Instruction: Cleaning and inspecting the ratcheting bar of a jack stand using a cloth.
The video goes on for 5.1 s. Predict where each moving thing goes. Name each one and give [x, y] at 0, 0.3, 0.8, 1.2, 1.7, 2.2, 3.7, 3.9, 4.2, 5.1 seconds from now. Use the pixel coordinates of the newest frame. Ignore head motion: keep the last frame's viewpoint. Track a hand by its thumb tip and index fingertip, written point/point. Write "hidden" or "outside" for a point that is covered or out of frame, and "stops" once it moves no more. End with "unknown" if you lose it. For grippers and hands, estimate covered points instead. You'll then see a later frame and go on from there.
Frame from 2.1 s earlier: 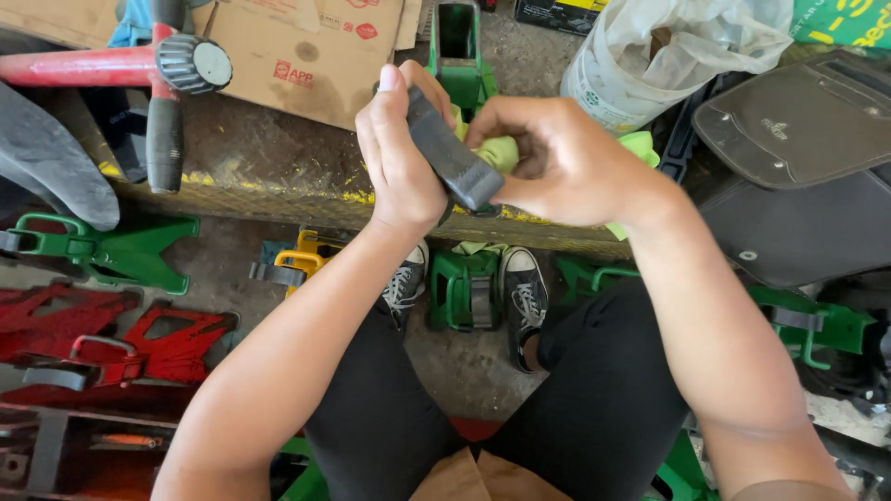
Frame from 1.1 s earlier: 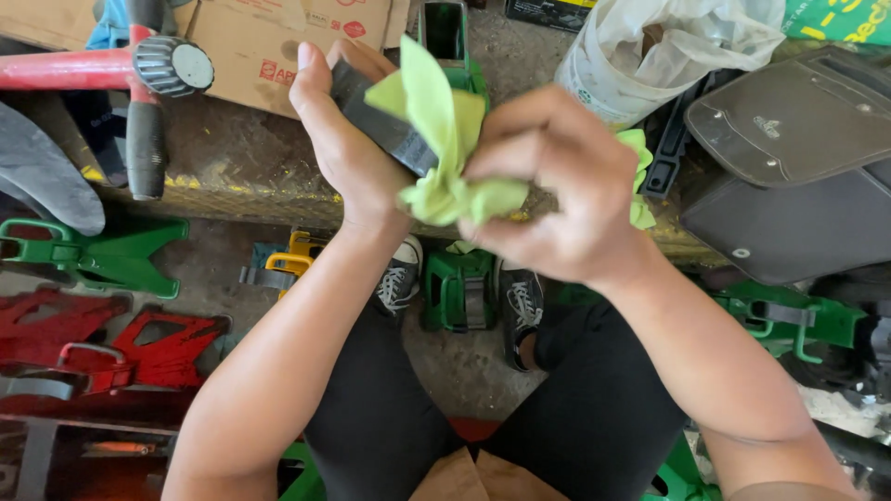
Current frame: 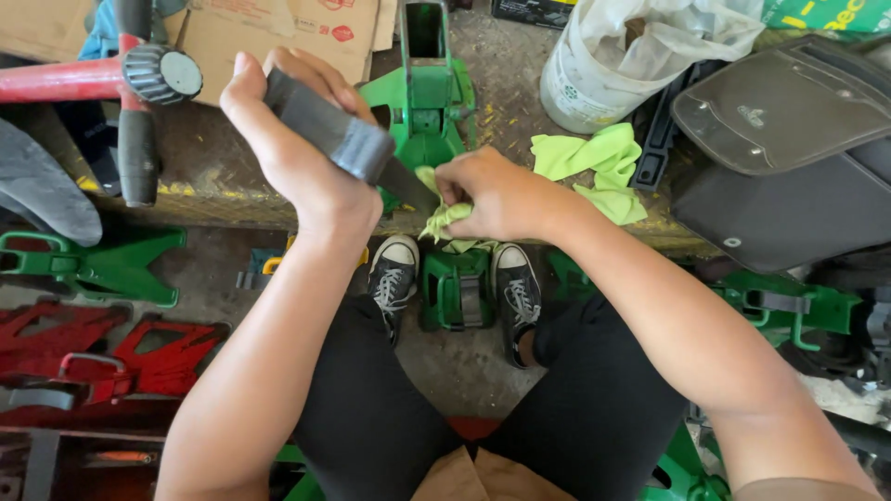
black toothed ratchet bar: [369, 156] [380, 188] [378, 200] [380, 215] [432, 195] [472, 257] [493, 214] [477, 195] [456, 181] [445, 157]
lime green wiping cloth: [444, 209] [478, 208] [471, 212] [485, 222] [474, 108] [458, 155] [620, 39] [483, 84] [456, 79] [454, 138]
left hand: [235, 68]/[314, 109] [246, 77]/[328, 135] [260, 92]/[342, 156] [277, 112]/[355, 169] [350, 75]/[443, 125] [382, 83]/[457, 104] [452, 92]/[520, 209] [422, 79]/[497, 185] [383, 65]/[496, 155] [362, 84]/[438, 54]
right hand: [449, 233]/[458, 201] [498, 214]/[485, 189] [460, 189]/[457, 196] [475, 189]/[467, 205] [485, 111]/[478, 103] [452, 190]/[463, 168] outside [494, 82]/[505, 50] [473, 98]/[479, 59] [499, 159]/[441, 99]

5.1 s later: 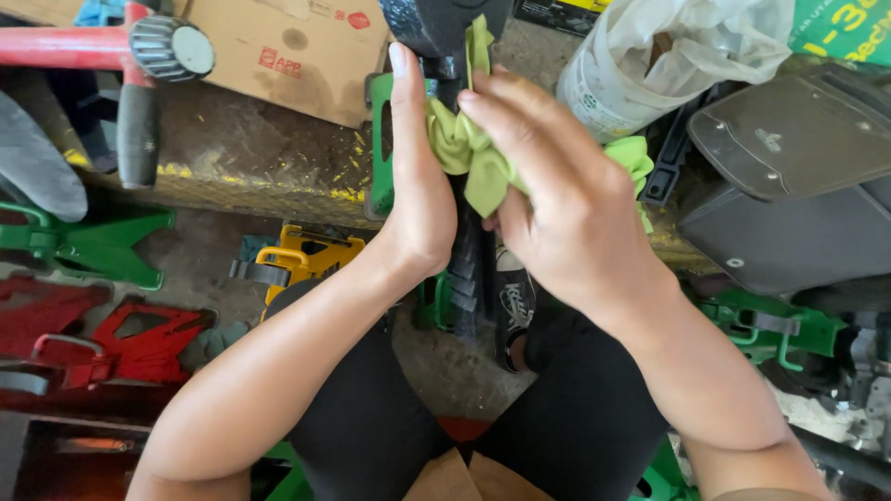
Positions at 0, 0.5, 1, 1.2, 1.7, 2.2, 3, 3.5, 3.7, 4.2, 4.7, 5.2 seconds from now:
black toothed ratchet bar: [459, 160] [470, 167] [413, 143] [393, 146] [354, 143] [340, 139] [343, 166] [379, 163] [381, 148] [397, 153] [394, 152] [412, 143]
lime green wiping cloth: [473, 143] [511, 112] [476, 183] [474, 247] [466, 314] [456, 306] [478, 330] [498, 281] [421, 291] [458, 232] [471, 190] [466, 186]
left hand: [381, 81]/[459, 55] [407, 65]/[509, 177] [303, 73]/[343, 24] [241, 49]/[414, 126] [200, 64]/[359, 125] [176, 76]/[337, 117] [173, 88]/[336, 98] [234, 74]/[409, 67] [261, 86]/[404, 93] [311, 76]/[400, 83] [321, 80]/[400, 94] [348, 82]/[419, 98]
right hand: [516, 167]/[465, 102] [516, 105]/[521, 67] [499, 228]/[467, 185] [511, 285]/[475, 255] [526, 352]/[467, 340] [477, 342]/[451, 322] [496, 335]/[515, 344] [498, 345]/[520, 283] [456, 321]/[434, 274] [445, 252]/[461, 225] [451, 203]/[472, 162] [471, 201]/[467, 166]

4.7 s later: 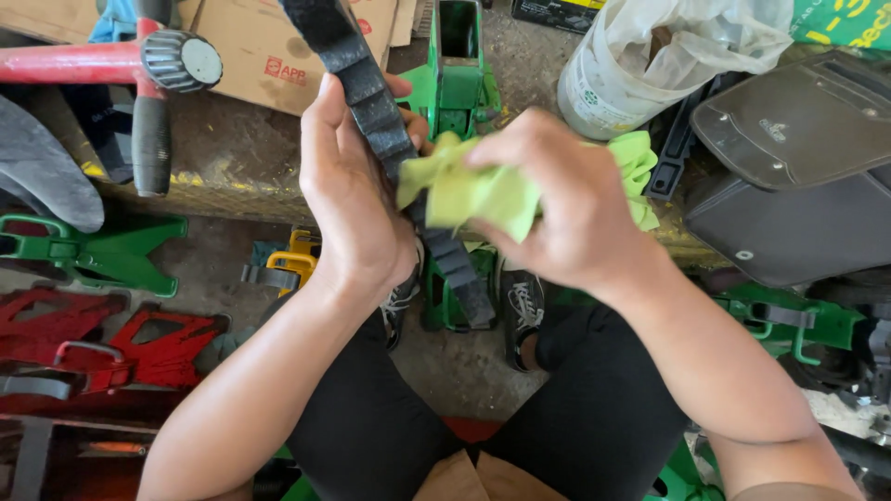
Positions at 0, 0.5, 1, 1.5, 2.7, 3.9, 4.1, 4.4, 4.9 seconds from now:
black toothed ratchet bar: [393, 150] [411, 142] [425, 141] [424, 148] [440, 161] [437, 177] stops
lime green wiping cloth: [471, 188] [466, 183] [495, 120] [471, 145] [469, 154] [417, 133] [415, 133] [422, 141] [437, 129]
left hand: [317, 80]/[398, 91] [344, 81]/[417, 95] [359, 82]/[432, 72] [370, 86]/[434, 66] [393, 96]/[453, 89] [383, 92]/[445, 104] [386, 89]/[447, 93] [383, 93]/[445, 93] [386, 95]/[446, 101]
right hand: [451, 201]/[471, 159] [472, 199]/[467, 163] [500, 143]/[490, 102] [485, 162]/[473, 118] [457, 187]/[455, 142] [435, 205]/[418, 166] [434, 196]/[424, 160] [451, 207]/[421, 157] [456, 192]/[443, 161]

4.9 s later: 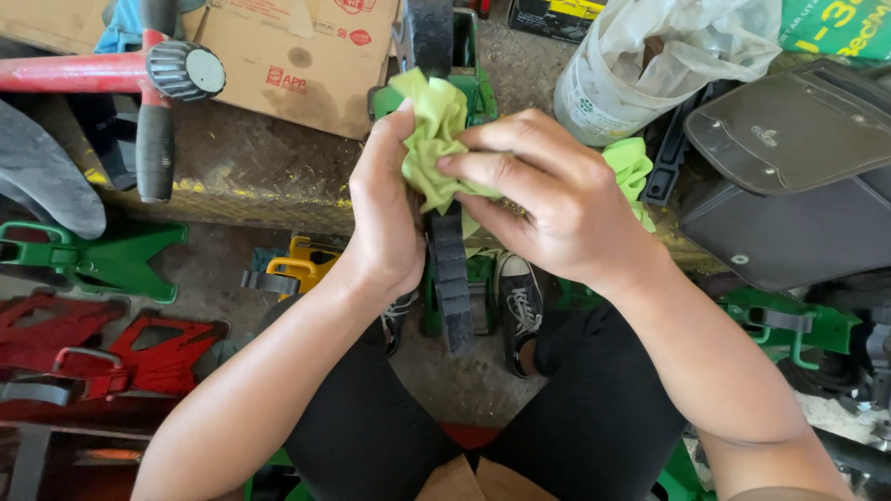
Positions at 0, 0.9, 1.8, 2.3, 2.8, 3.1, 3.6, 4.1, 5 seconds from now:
lime green wiping cloth: [437, 143] [434, 163] [428, 178] [427, 174] [430, 173] [430, 170] [436, 170] [438, 171] [441, 176]
left hand: [387, 111]/[446, 117] [396, 111]/[449, 119] [402, 110]/[450, 127] [400, 109]/[448, 125] [393, 108]/[445, 124] [392, 107]/[445, 124] [404, 108]/[452, 128] [405, 110]/[451, 130] [410, 111]/[459, 132]
right hand: [455, 203]/[442, 174] [444, 202]/[436, 178] [438, 226]/[428, 201] [436, 225]/[428, 196] [442, 224]/[435, 197] [444, 218]/[435, 188] [449, 210]/[438, 181] [448, 211]/[437, 182] [442, 216]/[435, 186]

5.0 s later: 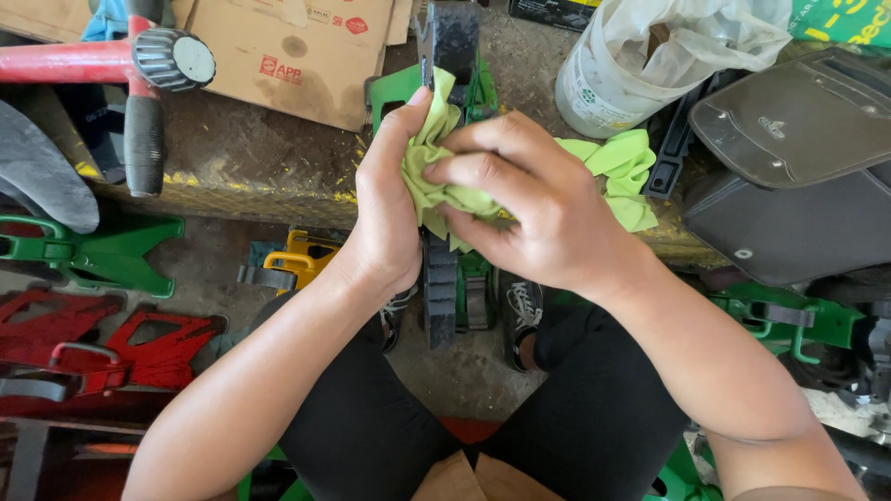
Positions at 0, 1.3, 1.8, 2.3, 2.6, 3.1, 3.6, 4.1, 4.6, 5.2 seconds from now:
black toothed ratchet bar: [441, 184] [448, 195] [456, 198] [460, 201] [461, 200] [464, 195] [466, 191] [468, 194] [468, 197] [461, 182]
lime green wiping cloth: [440, 167] [470, 135] [469, 137] [473, 116] [467, 112] [501, 101] [518, 100] [519, 101] [508, 109] [552, 74]
left hand: [408, 100]/[459, 122] [400, 91]/[484, 128] [409, 97]/[490, 135] [407, 102]/[488, 94] [420, 111]/[481, 91] [425, 100]/[486, 104] [439, 107]/[502, 128] [453, 126]/[489, 115] [456, 127]/[494, 122] [456, 106]/[489, 172]
right hand: [441, 209]/[434, 177] [475, 148]/[482, 123] [470, 151]/[482, 127] [474, 155]/[475, 144] [463, 159]/[475, 143] [498, 129]/[527, 106] [516, 119]/[554, 86] [518, 129]/[556, 87] [508, 148]/[538, 109] [582, 79]/[606, 44]

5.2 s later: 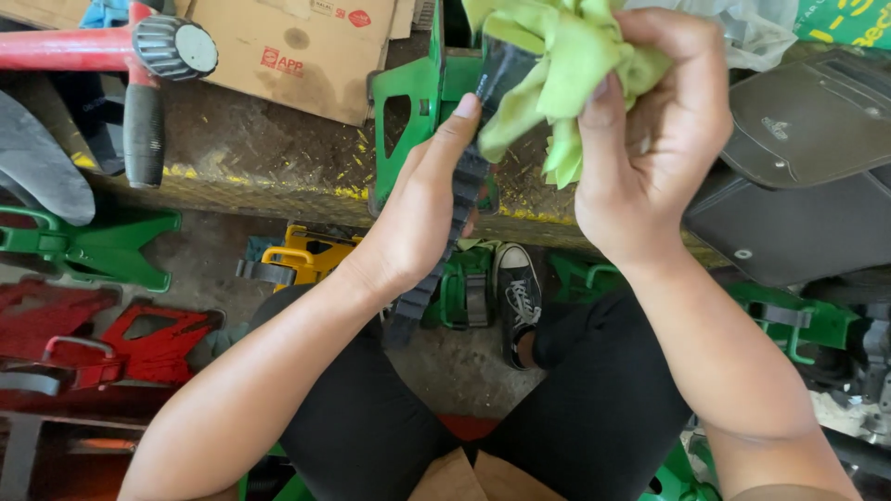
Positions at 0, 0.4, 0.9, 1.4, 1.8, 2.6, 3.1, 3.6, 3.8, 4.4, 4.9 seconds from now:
black toothed ratchet bar: [468, 178] [464, 182] [460, 180] [457, 182] [443, 180] [440, 194] [436, 187] stops
lime green wiping cloth: [564, 70] [562, 80] [546, 78] [540, 78] [510, 82] [482, 108] [484, 114] [485, 120] [489, 123] [492, 125] [499, 123]
left hand: [465, 102]/[495, 170] [454, 94]/[499, 166] [452, 96]/[500, 175] [442, 90]/[499, 145] [386, 74]/[481, 166] [374, 54]/[483, 169] [394, 56]/[485, 154] [406, 70]/[488, 117] [412, 70]/[493, 112] [418, 76]/[488, 105] [420, 75]/[491, 110]
right hand: [594, 76]/[619, 40] [577, 81]/[587, 53] [564, 83]/[579, 47] [548, 101]/[565, 62] [497, 119]/[521, 69] [493, 139]/[510, 82] [488, 141]/[493, 93] [486, 159]/[493, 103] [484, 163]/[492, 105] [483, 166]/[494, 107] [491, 154]/[500, 109]

